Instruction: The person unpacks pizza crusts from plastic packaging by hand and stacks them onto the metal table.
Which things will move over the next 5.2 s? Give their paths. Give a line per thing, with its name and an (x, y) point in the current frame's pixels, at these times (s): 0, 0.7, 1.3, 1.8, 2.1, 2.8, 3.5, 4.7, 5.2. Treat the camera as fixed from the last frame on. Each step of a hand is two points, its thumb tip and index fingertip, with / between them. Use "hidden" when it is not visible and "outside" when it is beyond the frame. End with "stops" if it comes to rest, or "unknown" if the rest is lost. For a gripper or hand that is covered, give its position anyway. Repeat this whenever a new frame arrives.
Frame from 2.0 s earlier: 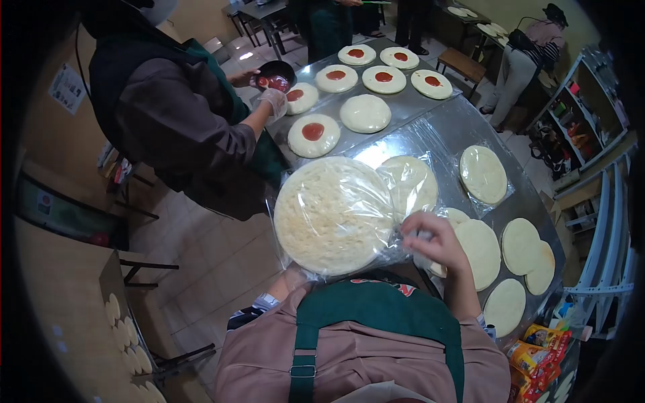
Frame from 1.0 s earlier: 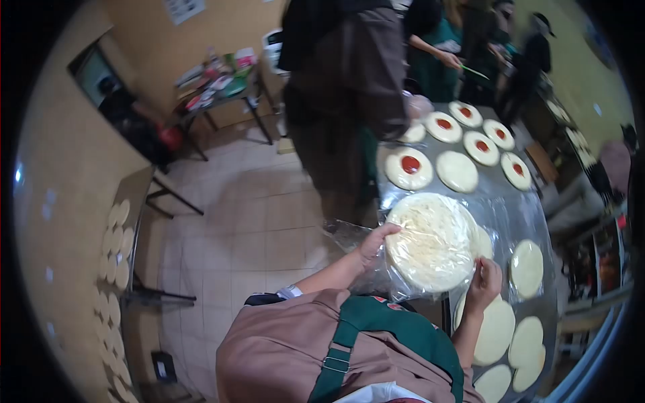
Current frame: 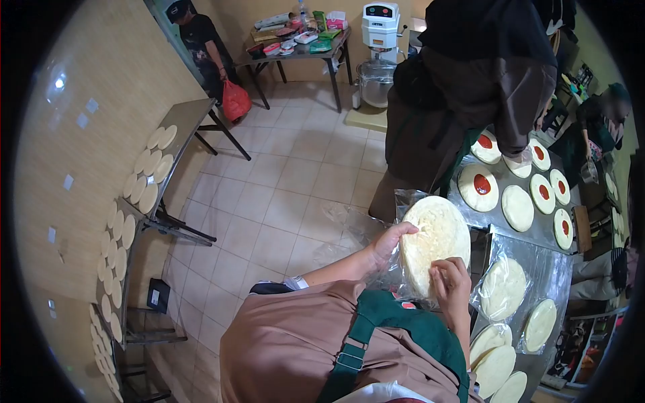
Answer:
round pizza crust: (435, 245) (428, 236) (421, 216) (421, 207) (429, 213) (440, 214) (453, 224) (524, 364) (525, 395)
clear plastic bag: (428, 252) (420, 241) (417, 229) (425, 220) (436, 227) (440, 228) (457, 235) (524, 364) (526, 393)
small crumpled plastic scrap: hidden hidden (450, 297) (470, 295) (464, 297) (451, 312) (450, 303) hidden hidden
left hand: (416, 227)/(429, 229) (403, 214)/(417, 218) (388, 213)/(403, 207) (383, 216)/(398, 206) (387, 228)/(401, 209) (392, 228)/(413, 212) (401, 244)/(427, 231) (499, 365)/(508, 351) (544, 376)/(549, 359)
right hand: (434, 271)/(437, 264) (424, 276)/(425, 271) (453, 270)/(455, 268) (481, 273)/(478, 280) (472, 275)/(469, 272) (461, 291)/(458, 287) (472, 281)/(478, 267) (515, 392)/(522, 374) outside/(534, 395)

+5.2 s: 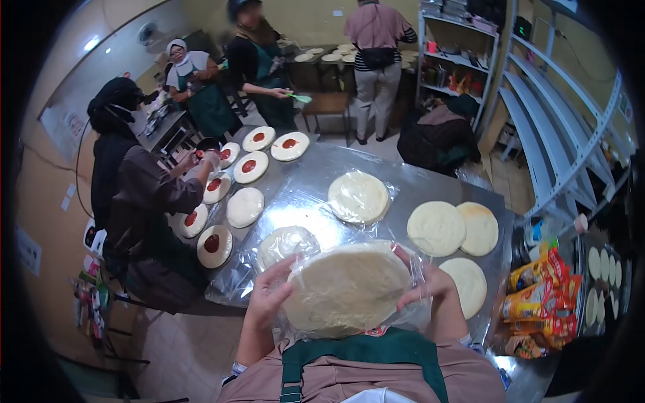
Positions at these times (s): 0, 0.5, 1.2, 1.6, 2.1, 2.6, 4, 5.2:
round pizza crust: (348, 289) (344, 287) (326, 307) (343, 286) (362, 278) (375, 290) (366, 289) (475, 254)
clear plastic bag: (346, 287) (346, 284) (333, 297) (322, 289) (330, 283) (348, 296) (338, 293) (287, 273)
small crumpled plastic scrap: hidden hidden hidden hidden hidden hidden (411, 274) (497, 279)
left hand: (283, 293)/(297, 261) (302, 288)/(307, 274) (294, 295)/(303, 279) (257, 280)/(279, 274) (271, 290)/(293, 287) (337, 306)/(337, 279) (304, 282)/(313, 275) (207, 256)/(229, 250)
right hand: (403, 313)/(390, 246) (403, 308)/(392, 255) (384, 286)/(382, 262) (387, 287)/(382, 271) (392, 287)/(385, 270) (403, 292)/(395, 263) (396, 281)/(399, 254) (482, 270)/(485, 257)

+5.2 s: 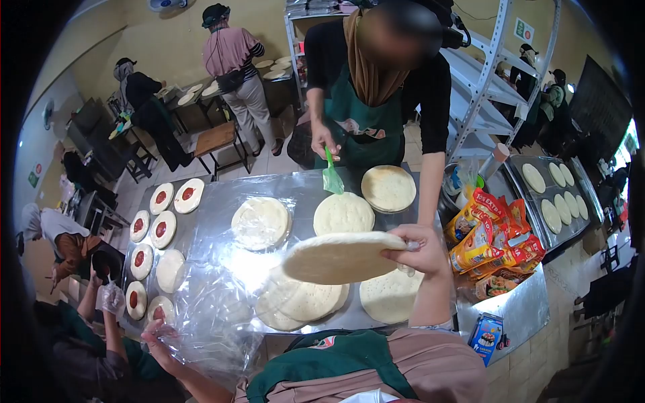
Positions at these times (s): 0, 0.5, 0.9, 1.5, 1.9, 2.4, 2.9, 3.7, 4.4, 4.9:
round pizza crust: (345, 258) (378, 237) (362, 267) stops
clear plastic bag: (212, 324) (200, 323) (241, 338) (215, 380) (214, 382) (206, 381) (209, 371) (222, 381) (201, 373) (194, 359)
round pizza crust: (260, 223) (260, 223) (260, 223) (260, 223) (259, 225) (252, 314) (272, 336) (239, 320) (235, 318) (231, 309)
clear plastic bag: (261, 225) (261, 225) (261, 225) (262, 224) (262, 225) (252, 312) (276, 329) (237, 315) (231, 316) (228, 305)
small crumpled plastic scrap: (408, 257) hidden hidden hidden hidden hidden hidden hidden hidden (270, 278)
left hand: (143, 334)/(156, 323) (236, 352)/(234, 345) (271, 386)/(271, 385) (225, 374)/(228, 369) (237, 365)/(238, 355) (257, 346)/(216, 325) (274, 361)/(265, 352) (221, 361)/(214, 334) (223, 359)/(215, 338) (223, 350)/(215, 335)
right hand: (386, 255)/(384, 242) (392, 254)/(394, 243) (303, 263)/(301, 254) (278, 247)/(286, 237) (283, 248)/(288, 243) (234, 295)/(241, 296) (268, 369)/(252, 346) (268, 268)/(261, 246) (257, 265)/(259, 262) (252, 253)/(253, 252)

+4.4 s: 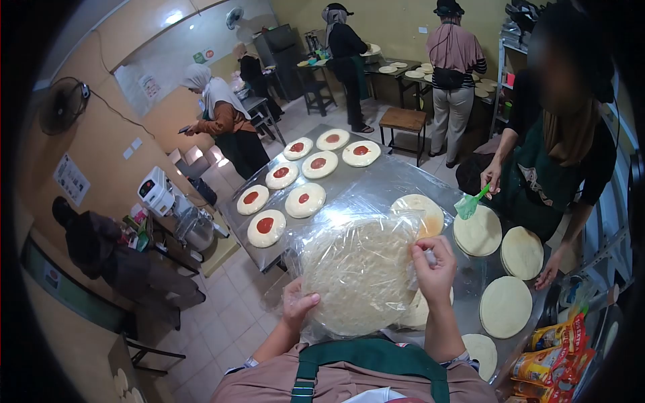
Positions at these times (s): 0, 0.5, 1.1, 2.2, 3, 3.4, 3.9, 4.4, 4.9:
clear plastic bag: (282, 294) (289, 280) hidden hidden hidden (274, 284) (245, 278) (270, 285) (304, 284)
round pizza crust: (360, 276) (363, 267) (356, 272) (361, 278) (328, 288) (331, 285) (379, 303) (389, 316) (383, 306)
clear plastic bag: (358, 272) (363, 261) (359, 264) (370, 275) (330, 285) (335, 286) (369, 301) (376, 312) (374, 304)
small crumpled plastic scrap: hidden (412, 266) (418, 271) hidden (340, 310) (363, 331) (318, 331) (338, 338) (388, 306)
left hand: (315, 299)/(323, 278) (322, 293)/(326, 276) (308, 296)/(316, 279) (297, 264)/(305, 242) (286, 287)/(287, 258) (302, 287)/(301, 273) (320, 319)/(316, 303) (336, 320)/(327, 308) (335, 296)/(333, 301)
right hand: (414, 249)/(417, 247) (414, 236)/(415, 236) (418, 240)/(415, 240) (428, 280)/(429, 277) (357, 278)/(357, 279) (388, 307)/(376, 300) (313, 310)/(312, 309) (330, 323)/(331, 320) (355, 306)/(357, 292)

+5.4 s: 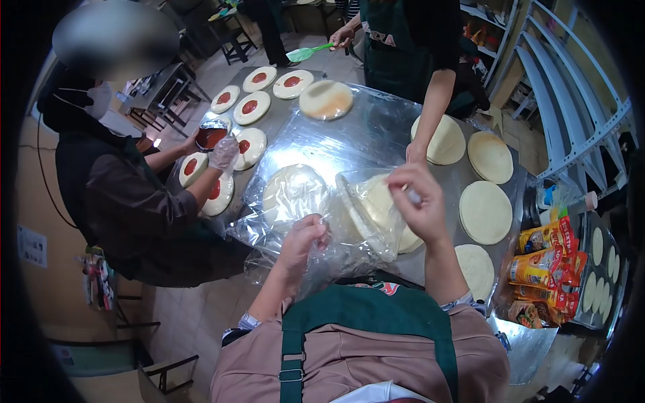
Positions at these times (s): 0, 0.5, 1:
clear plastic bag: (267, 247) (265, 250) (248, 248)
round pizza crust: (365, 217) (344, 212) (377, 208)
clear plastic bag: (351, 224) (327, 219) (347, 226)
left hand: (322, 227)/(319, 235) (350, 251)/(344, 260) (299, 242)/(305, 243)
right hand: (394, 189)/(392, 179) (364, 237)/(367, 218) (395, 208)/(394, 193)

